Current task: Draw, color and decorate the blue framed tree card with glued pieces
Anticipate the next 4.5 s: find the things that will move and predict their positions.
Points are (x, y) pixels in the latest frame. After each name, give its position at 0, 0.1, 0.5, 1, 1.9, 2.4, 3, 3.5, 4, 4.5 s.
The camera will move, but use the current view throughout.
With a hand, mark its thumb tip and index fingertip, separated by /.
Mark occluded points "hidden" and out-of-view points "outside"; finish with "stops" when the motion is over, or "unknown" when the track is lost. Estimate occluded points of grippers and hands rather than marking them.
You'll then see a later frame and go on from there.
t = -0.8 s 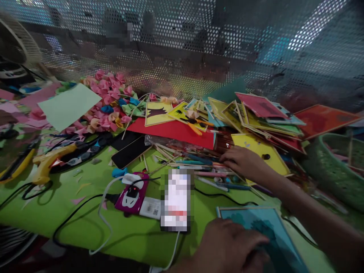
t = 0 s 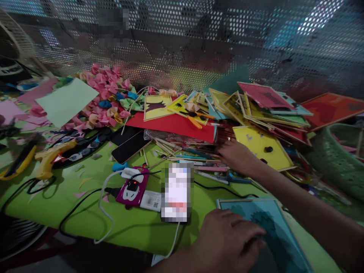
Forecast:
pink pen: (212, 168) (212, 168) (212, 168) (212, 168) (268, 206) (279, 220) (285, 217) (280, 217) (275, 204) (273, 207)
left hand: (267, 249)/(265, 235) (267, 247)/(265, 234) (267, 248)/(264, 234) (265, 244)/(263, 233) (238, 209)/(236, 189) (249, 215)/(243, 210) (249, 218)/(244, 214) (250, 219)/(243, 214) (251, 213)/(238, 218) (251, 216)/(243, 213)
right hand: (221, 155)/(220, 156) (222, 155)/(221, 156) (227, 152)/(223, 150) (223, 158)/(222, 159) (267, 205)/(259, 199) (277, 224)/(268, 215) (286, 220)/(277, 214) (288, 218)/(280, 213) (332, 218)/(314, 196) (310, 216)/(301, 201)

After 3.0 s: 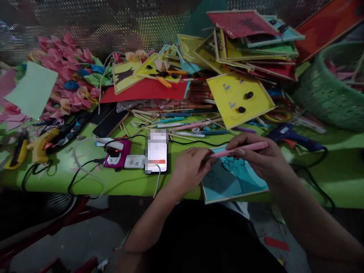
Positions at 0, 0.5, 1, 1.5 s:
pink pen: (239, 149) (237, 151) (232, 141) (233, 145)
right hand: (234, 150)/(231, 148) (239, 149)/(236, 148) (272, 138)/(264, 125) (259, 143)/(256, 134)

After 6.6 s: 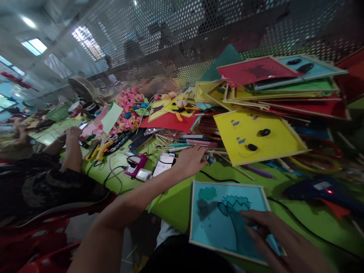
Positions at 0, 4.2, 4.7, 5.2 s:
right hand: (252, 231)/(243, 218) outside outside outside

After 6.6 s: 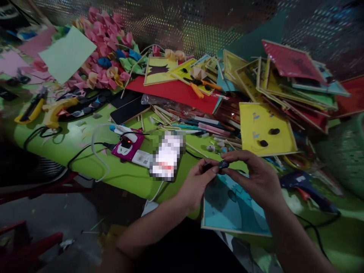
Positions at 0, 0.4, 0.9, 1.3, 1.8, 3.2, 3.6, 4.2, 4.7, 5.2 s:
small black decoration piece: (223, 165) (218, 163) (217, 163) (216, 164) (215, 163) (216, 164) (214, 164) (215, 165) stops
left hand: (224, 167)/(218, 166) (219, 165)/(216, 162) (220, 166)/(216, 161) (221, 168)/(215, 162) (221, 167)/(217, 159) (222, 169)/(217, 163) (219, 166)/(214, 163) (223, 169)/(218, 165) stops
right hand: (225, 167)/(227, 160) (224, 165)/(221, 158) (221, 167)/(216, 158) (223, 165)/(214, 160) (222, 167)/(217, 162) (225, 164)/(223, 166) (222, 166)/(220, 160) (222, 167)/(218, 165) (226, 167)/(220, 164) (226, 164)/(225, 167)

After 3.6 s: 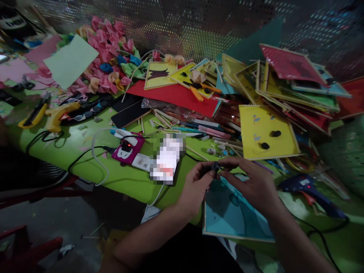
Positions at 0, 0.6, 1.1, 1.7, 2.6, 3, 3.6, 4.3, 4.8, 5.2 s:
left hand: (219, 170)/(215, 166) (224, 173)/(218, 169) (221, 172)/(218, 169) (222, 175)/(219, 170) (220, 174)/(220, 165) (224, 178)/(224, 167) (221, 177)/(224, 166) (217, 176)/(221, 166) stops
right hand: (222, 170)/(220, 164) (223, 171)/(219, 168) (227, 170)/(220, 168) (226, 167)/(226, 170) unknown

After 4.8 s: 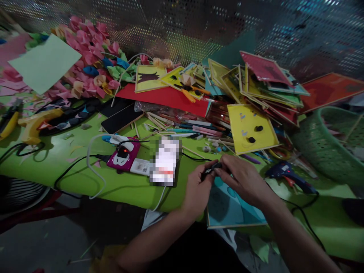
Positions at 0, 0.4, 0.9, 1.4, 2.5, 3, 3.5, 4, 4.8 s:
small black decoration piece: (216, 166) (215, 167) (215, 165) (216, 166) (219, 170) (228, 170) (235, 175) (227, 162) (233, 168)
dark blue hot glue gun: (288, 174) (288, 174) (288, 174) (288, 174) (288, 174) (288, 174) (288, 174) (292, 175) (345, 172)
left hand: (216, 172)/(218, 162) (215, 170)/(217, 162) (216, 170)/(217, 161) (216, 169)/(217, 159) (216, 172)/(215, 169) (199, 173)/(209, 162) (234, 176)/(234, 171) (229, 162)/(224, 157) (236, 165)/(229, 158)
right hand: (218, 167)/(227, 174) (221, 165)/(225, 173) (221, 165)/(225, 175) (222, 167)/(222, 171) (223, 173)/(226, 168) (232, 172)/(228, 165) (243, 175)/(241, 176) (307, 184)/(303, 177) (344, 188)/(344, 180)

